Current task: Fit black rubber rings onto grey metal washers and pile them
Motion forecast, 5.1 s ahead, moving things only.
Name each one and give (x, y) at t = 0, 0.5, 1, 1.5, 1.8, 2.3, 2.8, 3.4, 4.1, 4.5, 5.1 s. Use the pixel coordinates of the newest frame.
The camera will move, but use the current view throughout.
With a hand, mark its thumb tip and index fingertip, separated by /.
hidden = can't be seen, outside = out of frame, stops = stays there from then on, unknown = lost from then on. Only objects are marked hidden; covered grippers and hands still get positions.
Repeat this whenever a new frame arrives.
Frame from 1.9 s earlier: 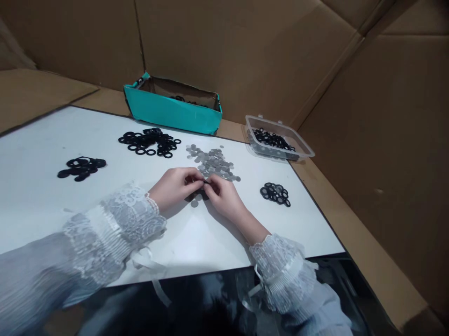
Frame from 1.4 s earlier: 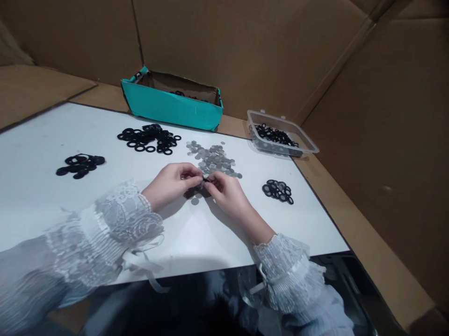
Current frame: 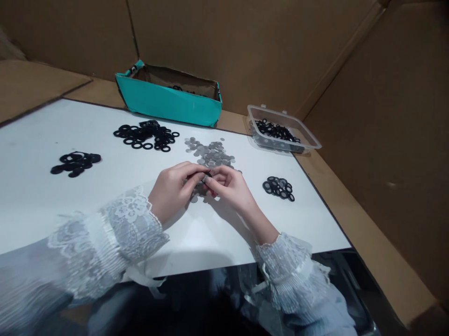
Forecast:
left hand: (205, 174)/(209, 174) (210, 179)/(208, 180) (207, 174)/(208, 174) (210, 181)/(208, 178) (208, 177)/(204, 177) (208, 179)/(207, 179) (204, 176)/(202, 177) (204, 173)/(201, 177) (205, 177)/(201, 183) (204, 174)/(202, 182) (209, 173)/(208, 178)
right hand: (202, 177)/(209, 178) (207, 181)/(210, 184) (205, 179)/(210, 182) (209, 182)/(209, 184) (210, 179)/(213, 184) (206, 180)/(209, 181) (206, 182)/(208, 182) (204, 178)/(204, 172) (207, 181)/(202, 174) (207, 180)/(203, 173) (212, 176)/(209, 170)

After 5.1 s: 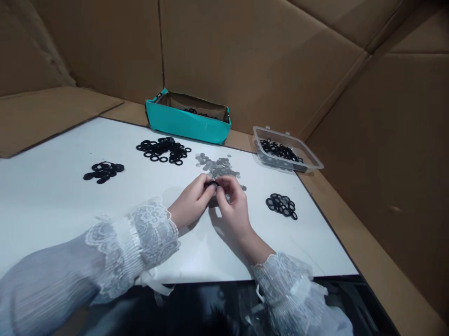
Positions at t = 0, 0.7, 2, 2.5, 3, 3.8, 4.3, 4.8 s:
black rubber ring: (213, 185) (216, 191) (216, 195) (214, 192) (215, 193) (249, 183) (289, 208) hidden
grey metal washer: (213, 187) hidden hidden (214, 194) (228, 190) (249, 183) hidden hidden
left hand: (217, 186)/(215, 191) (219, 192)/(217, 195) (218, 199)/(219, 201) (216, 193)/(216, 199) (217, 196)/(218, 201) (197, 168)/(197, 172) (174, 159)/(175, 159) (213, 186)/(214, 180)
right hand: (219, 189)/(216, 183) (220, 190)/(211, 189) (220, 195)/(212, 194) (221, 194)/(214, 190) (220, 195)/(214, 192) (255, 182)/(248, 179) (290, 208)/(286, 208) (214, 178)/(212, 182)

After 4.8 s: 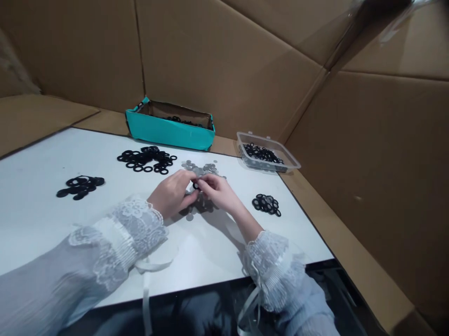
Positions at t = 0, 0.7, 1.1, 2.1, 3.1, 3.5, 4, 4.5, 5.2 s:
black rubber ring: (196, 185) (210, 182) (202, 185) (197, 192) (194, 188) (195, 201) (194, 196) stops
grey metal washer: hidden hidden (195, 180) (196, 189) (194, 186) (195, 200) (194, 194) (196, 190) (194, 194)
left hand: (197, 188)/(197, 183) (184, 193)/(182, 193) (196, 186)/(193, 184) (196, 192)/(194, 196) (191, 185)/(190, 190) (194, 199)/(190, 204) (197, 194)/(191, 199) (196, 191)/(190, 199) (193, 191)/(189, 199)
right hand: (197, 181)/(196, 186) (209, 182)/(211, 184) (198, 185)/(203, 189) (193, 195)/(197, 198) (190, 187)/(194, 193) (194, 198)/(198, 206) (194, 194)/(193, 202) (196, 191)/(198, 197) (195, 192)/(195, 202)

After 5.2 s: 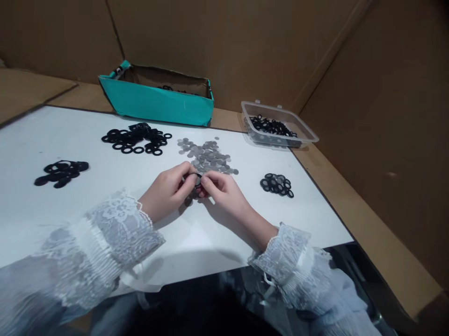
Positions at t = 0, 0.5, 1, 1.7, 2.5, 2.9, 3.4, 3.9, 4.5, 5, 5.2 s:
left hand: (196, 177)/(193, 185) (198, 177)/(194, 184) (198, 178)/(192, 186) (200, 180)/(196, 187) (205, 186)/(201, 192) (205, 186)/(199, 193) (200, 182)/(193, 189) (198, 185)/(194, 191) (201, 181)/(194, 188) stops
right hand: (199, 178)/(200, 189) (198, 177)/(200, 187) (199, 174)/(203, 185) (200, 178)/(204, 187) (202, 178)/(211, 192) (202, 182)/(206, 193) (200, 180)/(203, 191) (202, 181)/(207, 194) (198, 184)/(203, 182) (202, 180)/(199, 178) (201, 185)/(200, 179)

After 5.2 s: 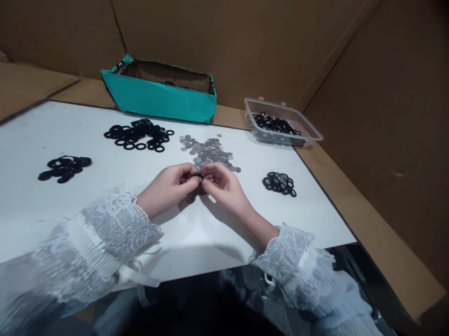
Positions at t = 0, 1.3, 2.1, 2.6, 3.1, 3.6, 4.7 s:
black rubber ring: (199, 177) (210, 181) (275, 175) hidden hidden hidden hidden
grey metal washer: (199, 179) (210, 182) hidden hidden hidden hidden hidden
black rubber ring: (141, 147) (141, 147) (181, 162) (205, 171) (214, 171) (220, 169) (204, 180)
grey metal washer: hidden hidden hidden hidden hidden (191, 171) (204, 178)
left hand: (204, 180)/(199, 185) (208, 180)/(207, 185) (150, 147)/(146, 144) (209, 171)/(203, 171) (189, 181)/(186, 177) (196, 176)/(193, 171) (204, 181)/(203, 182)
right hand: (203, 182)/(201, 175) (215, 179)/(204, 181) (275, 176)/(275, 174) (210, 169)/(209, 165) (215, 169)/(214, 166) (216, 166)/(221, 168) (200, 184)/(204, 191)

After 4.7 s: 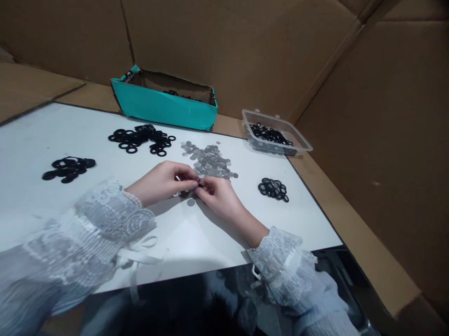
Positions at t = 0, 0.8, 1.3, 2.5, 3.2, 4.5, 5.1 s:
left hand: (200, 185)/(199, 186) (199, 177)/(199, 176) (197, 184)/(193, 189) (199, 180)/(192, 186) (201, 184)/(196, 190) (199, 177)/(196, 181) (200, 183)/(195, 188)
right hand: (196, 188)/(199, 195) (195, 174)/(200, 181) (197, 185)/(197, 191) (198, 178)/(202, 188) (199, 180)/(202, 188) (197, 180)/(201, 183) (200, 181)/(203, 187)

